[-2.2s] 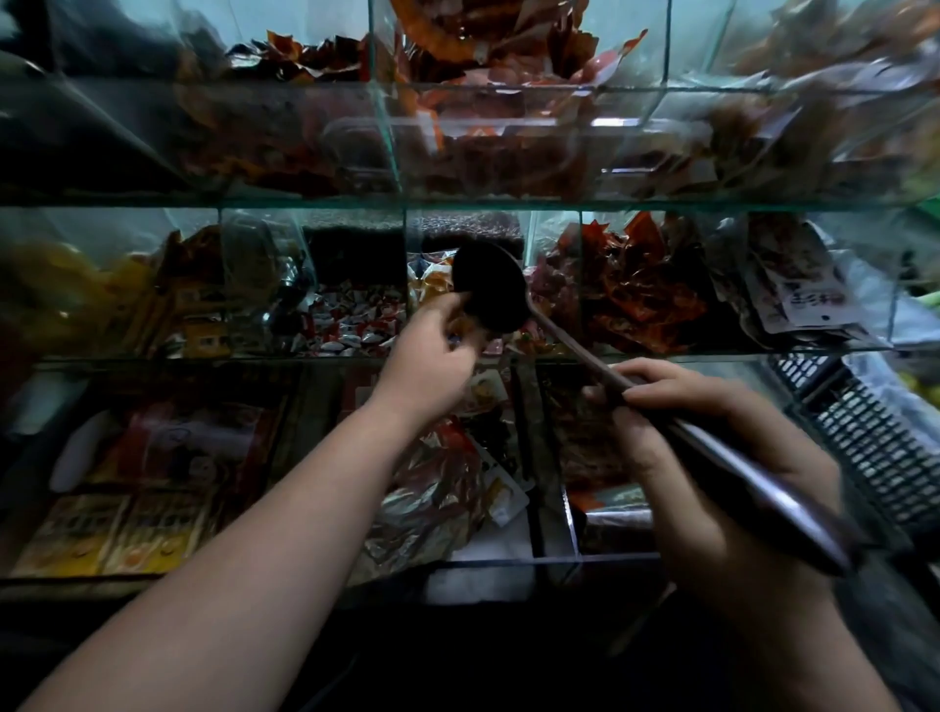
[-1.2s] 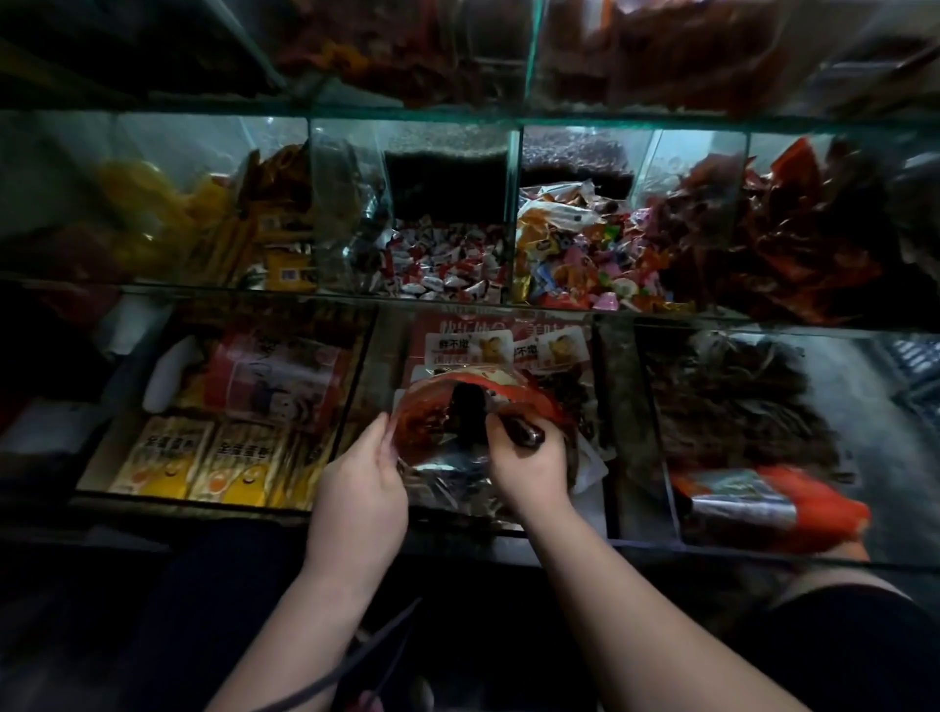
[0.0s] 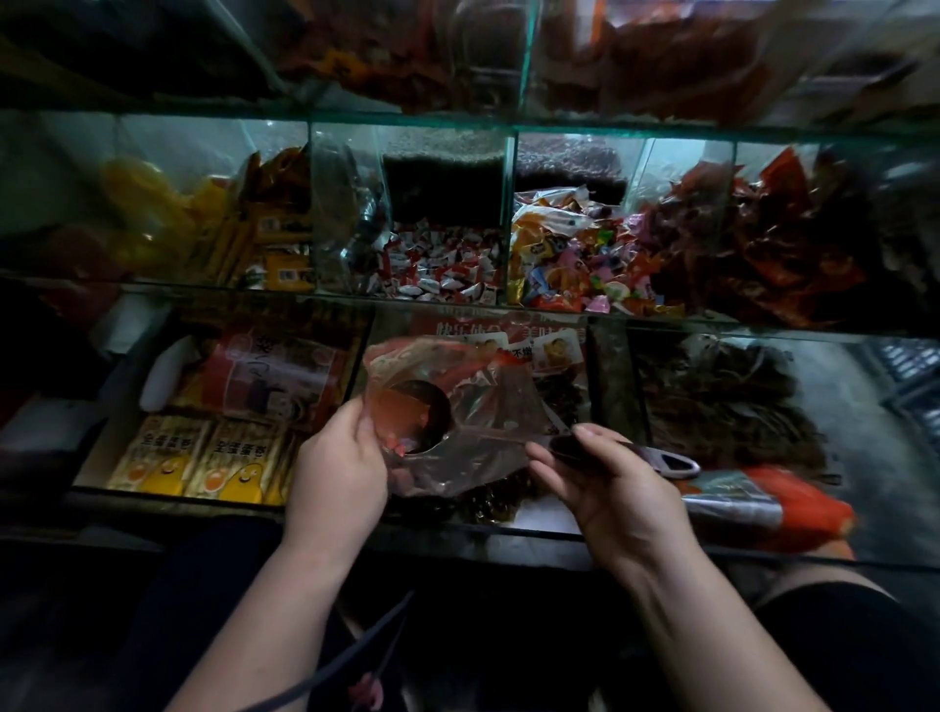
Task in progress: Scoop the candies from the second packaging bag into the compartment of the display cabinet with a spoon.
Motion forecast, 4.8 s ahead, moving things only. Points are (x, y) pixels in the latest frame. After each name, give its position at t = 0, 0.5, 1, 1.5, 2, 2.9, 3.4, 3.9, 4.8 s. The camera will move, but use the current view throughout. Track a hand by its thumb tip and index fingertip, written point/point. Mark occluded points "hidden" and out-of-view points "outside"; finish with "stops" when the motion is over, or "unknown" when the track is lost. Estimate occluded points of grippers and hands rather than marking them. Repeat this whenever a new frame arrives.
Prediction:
black-handled metal spoon: (540, 443) (565, 457) (688, 454) (868, 318) (792, 359) (573, 476) (485, 445) (530, 447) (648, 455)
red and clear candy bag: (458, 414) (467, 409) (557, 457) (557, 457) (557, 457) (469, 450) (482, 451) (511, 434) (524, 420)
scoop of orange wrapped candies: (399, 418) (423, 430) (519, 384) (709, 248) hidden hidden hidden hidden hidden
left hand: (361, 414)/(382, 403) (385, 411)/(368, 372) (508, 388)/(491, 339) (678, 274)/(670, 229) (616, 321)/(607, 304) (382, 411)/(367, 433) (410, 402)/(396, 424) (511, 392)/(498, 402) (447, 341)/(437, 355)
right hand: (565, 434)/(570, 434) (596, 444)/(594, 442) (759, 455)/(748, 449) (895, 315)/(913, 308) (756, 381)/(748, 355) (569, 512)/(563, 498) (481, 442)/(482, 441) (513, 442)/(503, 443) (732, 465)/(692, 460)

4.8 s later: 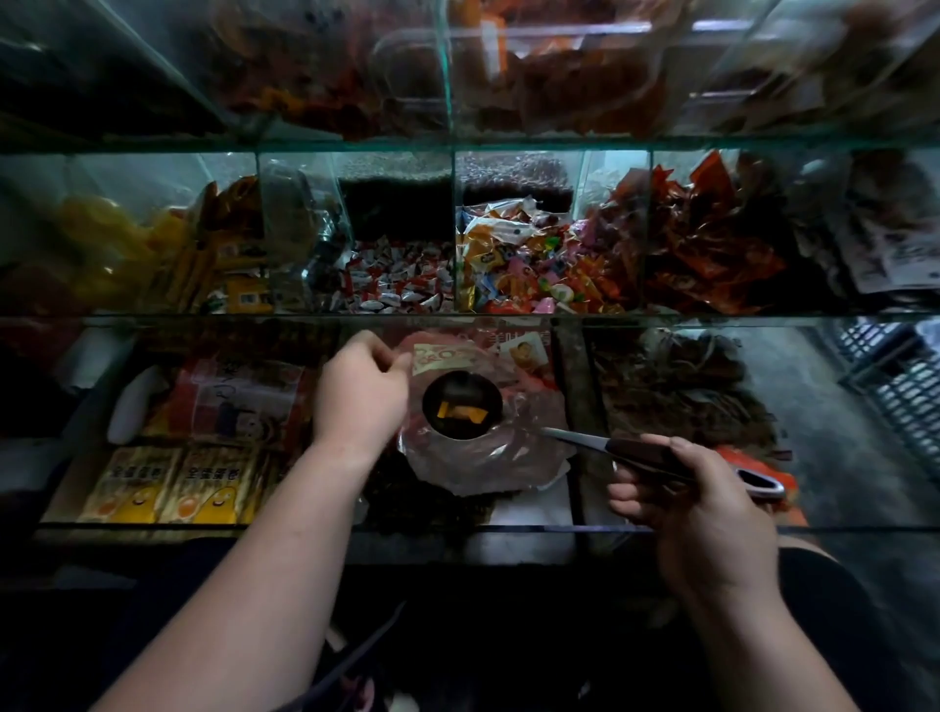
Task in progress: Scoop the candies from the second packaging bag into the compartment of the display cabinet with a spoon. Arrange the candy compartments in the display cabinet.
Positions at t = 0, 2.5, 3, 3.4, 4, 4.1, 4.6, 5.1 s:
black-handled metal spoon: (595, 442) (558, 465) (500, 462) hidden hidden hidden hidden hidden
red and clear candy bag: (477, 418) (478, 456) (482, 446) (497, 444) stops
clear plastic lid: (529, 70) (529, 70) (529, 70) (529, 70) (561, 97) (569, 102) (586, 106) (586, 105)
left hand: (403, 349)/(394, 363) (399, 462)/(435, 442) (437, 457)/(446, 417) (478, 377)/(488, 366) (432, 70)/(411, 6) (453, 92)/(447, 39) (594, 7)/outside (598, 13)/(589, 8)
right hand: (669, 444)/(633, 442) (571, 443)/(568, 447) (493, 471)/(514, 460) (649, 346)/(637, 330) (741, 57)/(812, 7) (709, 77)/(761, 23) (660, 31)/(661, 16) (653, 2)/outside

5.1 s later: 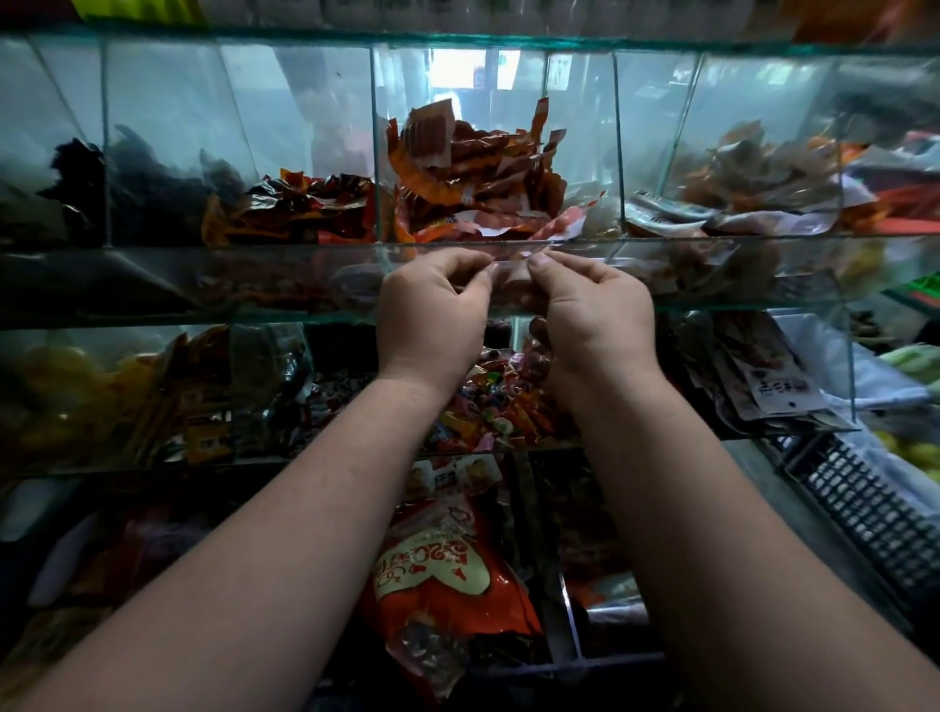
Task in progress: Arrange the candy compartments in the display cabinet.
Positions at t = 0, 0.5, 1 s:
clear plastic lid: (507, 283) (485, 379) (482, 380)
left hand: (496, 260)/(490, 254) (412, 453)/(406, 440) (441, 445)/(385, 377)
right hand: (531, 259)/(529, 256) (580, 426)/(581, 426) (520, 433)/(577, 363)

